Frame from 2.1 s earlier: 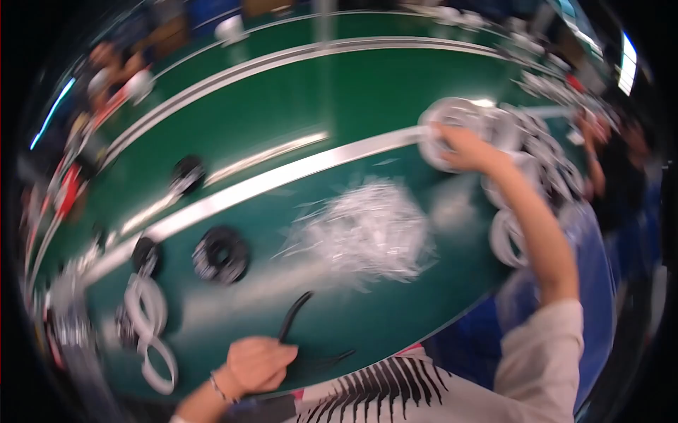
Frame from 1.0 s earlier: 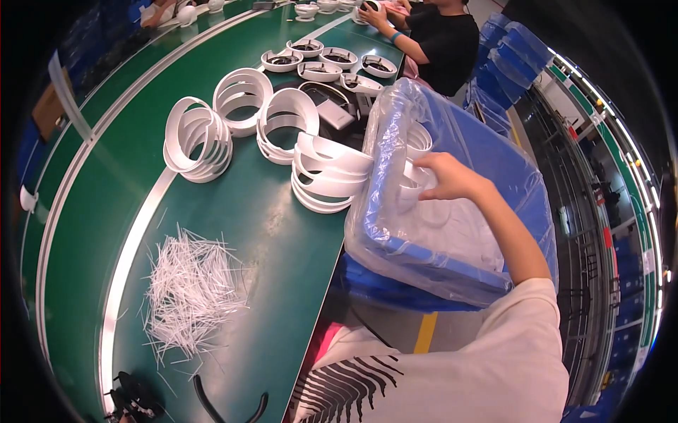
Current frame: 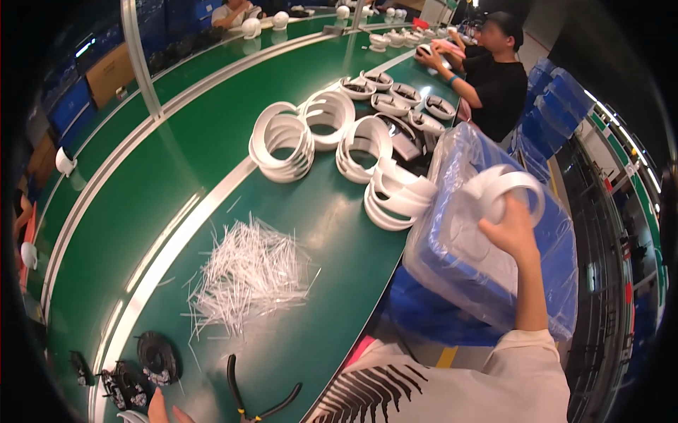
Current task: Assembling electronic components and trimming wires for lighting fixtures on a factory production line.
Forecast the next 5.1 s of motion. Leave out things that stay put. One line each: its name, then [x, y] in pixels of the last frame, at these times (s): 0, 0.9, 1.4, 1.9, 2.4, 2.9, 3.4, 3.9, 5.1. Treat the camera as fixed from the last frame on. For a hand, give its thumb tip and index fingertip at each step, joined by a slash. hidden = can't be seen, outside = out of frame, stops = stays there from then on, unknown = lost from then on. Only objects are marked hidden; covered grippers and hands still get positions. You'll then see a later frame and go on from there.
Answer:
stack of white plastic rings: [504, 198] [349, 216] [352, 234] [317, 191] stops
stack of white plastic rings: [474, 186] [474, 186] [474, 186] [474, 186] [476, 186] [467, 190] [541, 192] [370, 261] [359, 243]
left hand: [177, 408]/[164, 393] [207, 405]/[203, 392] [210, 409]/[209, 398] [211, 404]/[212, 393] [203, 407]/[205, 396] [198, 406]/[197, 395] [210, 412]/[211, 405] [208, 414]/[206, 405] [190, 420]/[193, 406]
right hand: [484, 220]/[492, 193] [383, 218]/[358, 202] [388, 245]/[382, 236] [367, 219]/[366, 205] [483, 188]/[483, 170] [451, 211]/[455, 205] [544, 208]/[554, 200] [394, 266]/[388, 258] outside

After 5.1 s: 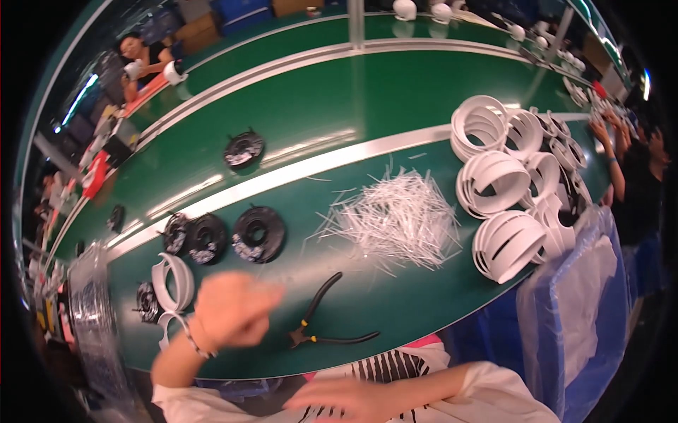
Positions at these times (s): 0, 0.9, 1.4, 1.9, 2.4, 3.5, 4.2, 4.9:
black disc with circuit board: [244, 150] [255, 142] [193, 141] [155, 352] [125, 356] [147, 295] [208, 280] [213, 267]
white plastic ring: [172, 279] [172, 279] [172, 279] [172, 279] [176, 274] [241, 326] [219, 272] [234, 273]
left hand: [254, 302]/[281, 291] [247, 142]/[241, 123] [186, 140]/[177, 133] [199, 330]/[177, 319] [172, 332]/[156, 316] [178, 304]/[166, 287] [250, 326]/[259, 259] [234, 264]/[264, 228]
right hand: outside/[292, 408] [533, 275]/[530, 265] [366, 290]/[343, 290] [181, 270]/[201, 249] [194, 260]/[197, 245] [277, 349]/[239, 290] [270, 317]/[280, 208] [280, 324]/[290, 216]

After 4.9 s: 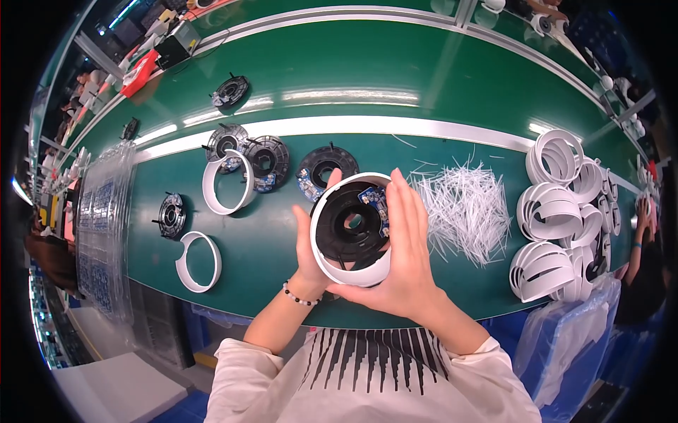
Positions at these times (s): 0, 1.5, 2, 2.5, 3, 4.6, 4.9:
black disc with circuit board: [326, 172] [326, 172] [326, 172] [326, 172] [326, 172] [371, 229] [368, 227]
black disc with circuit board: [354, 223] [413, 146] [525, 110] stops
white plastic ring: [356, 229] [416, 146] [525, 110] stops
white plastic ring: [228, 182] [228, 182] [228, 182] [211, 199] [417, 231] [374, 234] [370, 230]
left hand: [307, 205]/[350, 179] [372, 119]/[402, 121] [337, 83]/[332, 57] [187, 211]/[186, 196] [381, 258]/[394, 204] [324, 189]/[382, 186] [311, 217]/[375, 179]
right hand: [339, 281]/[400, 180] [366, 242]/[444, 181] [390, 295]/[404, 265] [371, 302]/[384, 272] [375, 268]/[459, 199] [353, 278]/[422, 196] [346, 275]/[424, 193]

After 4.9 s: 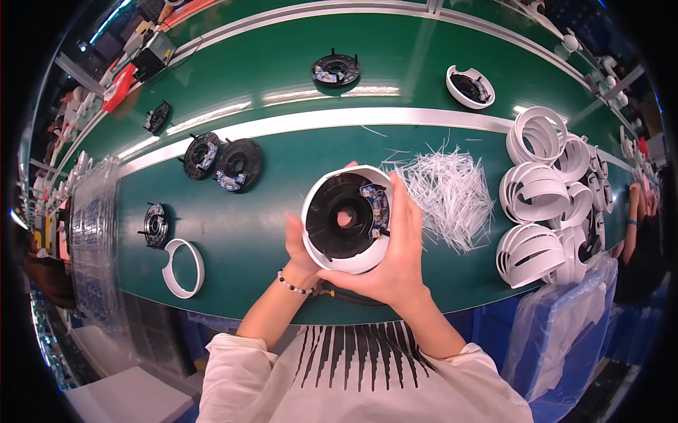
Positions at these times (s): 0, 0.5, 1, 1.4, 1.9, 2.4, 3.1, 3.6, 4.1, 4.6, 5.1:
black disc with circuit board: [345, 217] [381, 169] [301, 65] [311, 67] stops
black disc with circuit board: [336, 71] [336, 71] [336, 71] [389, 63] [72, 181] [154, 304] [169, 262] [246, 227] [269, 240] [289, 239] [348, 180]
white plastic ring: [347, 220] [383, 166] [303, 63] [311, 66] stops
white plastic ring: [183, 269] [183, 269] [183, 269] [183, 269] [190, 269] [197, 270] [241, 274] [262, 225] [276, 241] [291, 238] [347, 177]
left hand: [287, 210]/[355, 168] [331, 139]/[370, 132] [267, 62]/[270, 61] [386, 70]/[379, 46] [221, 74]/[209, 54] [151, 311]/[143, 300] [184, 274]/[173, 260] [250, 273]/[237, 222] [231, 225]/[268, 197] [223, 224]/[284, 198] [310, 146]/[344, 143]
right hand: [330, 267]/[403, 180] [364, 239]/[446, 167] [534, 313]/[543, 307] [465, 311]/[466, 309] [307, 308]/[294, 304] [225, 298]/[225, 296] [266, 292]/[226, 241] [258, 269]/[280, 168] [280, 290]/[270, 186] [303, 283]/[275, 192] [339, 258]/[395, 176]

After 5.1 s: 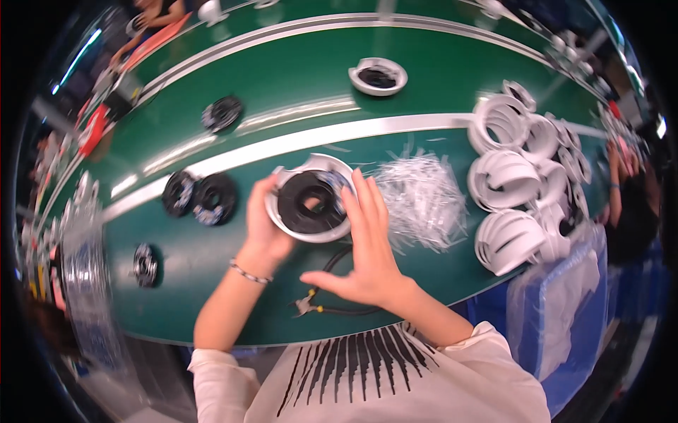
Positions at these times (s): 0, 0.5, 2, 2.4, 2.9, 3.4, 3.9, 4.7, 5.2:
black disc with circuit board: [214, 199] [214, 199] [214, 199] [214, 199] [214, 199] [214, 199] [214, 199] [214, 199] [246, 207]
black disc with circuit board: [312, 201] [305, 96] [400, 81] stops
black disc with circuit board: [222, 114] [222, 114] [273, 122] [327, 202] [316, 220] [316, 226] [317, 140] [416, 84] [416, 84]
white plastic ring: [312, 198] [310, 95] [400, 80] stops
white plastic ring: hidden hidden [316, 267] [343, 200] [320, 221] [317, 226] [320, 139] [416, 83] [416, 83]
white plastic ring: hidden hidden hidden hidden hidden hidden hidden [455, 265] [311, 292]
left hand: [273, 175]/[304, 167] [283, 86]/[292, 87] [253, 127]/[250, 120] [310, 246]/[302, 188] [270, 192]/[319, 181] [269, 208]/[318, 192] [297, 117]/[317, 119] [200, 196]/[205, 164] [238, 200]/[233, 191]
right hand: [314, 275]/[350, 191] [546, 251]/[548, 234] [313, 306]/[315, 231] [319, 249]/[377, 166] [307, 273]/[341, 177] [318, 277]/[332, 175] [492, 241]/[505, 217] [486, 241]/[491, 228] [324, 309]/[317, 246]

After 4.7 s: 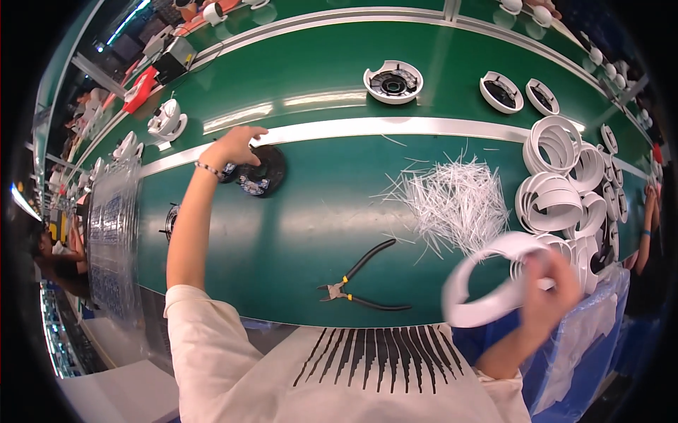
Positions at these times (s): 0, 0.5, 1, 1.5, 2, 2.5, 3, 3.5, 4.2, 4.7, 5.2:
black disc with circuit board: [261, 170] [305, 180] [338, 189] [365, 220] [370, 218] [373, 206] [414, 184] [388, 93] [430, 99] stops
black disc with circuit board: [222, 167] [222, 167] [222, 167] [222, 167] [222, 167] [222, 167] [222, 167] [222, 167] [233, 153] [294, 180] [304, 185]
white plastic ring: [496, 279] [353, 276] [393, 220] [370, 225] [371, 223] [373, 209] [418, 183] [389, 93] [431, 97] stops
white plastic ring: hidden hidden hidden hidden hidden hidden hidden hidden hidden [555, 259] [364, 266]
left hand: [258, 162]/[267, 131] [297, 172]/[294, 163] [328, 193]/[325, 177] [323, 182]/[374, 194] [334, 184]/[380, 184] [343, 196]/[379, 180] [391, 155]/[418, 153] [367, 79]/[354, 79] [225, 143]/[219, 132] [270, 181]/[270, 170] [298, 196]/[290, 178]
right hand: [528, 263]/[536, 252] [361, 294]/[370, 232] [373, 266]/[425, 186] [351, 265]/[417, 184] [350, 264]/[410, 187] [347, 250]/[413, 176] [392, 230]/[455, 178] [460, 300]/[509, 268] [543, 277]/[572, 248] [583, 261]/[589, 255] [398, 258]/[402, 247]

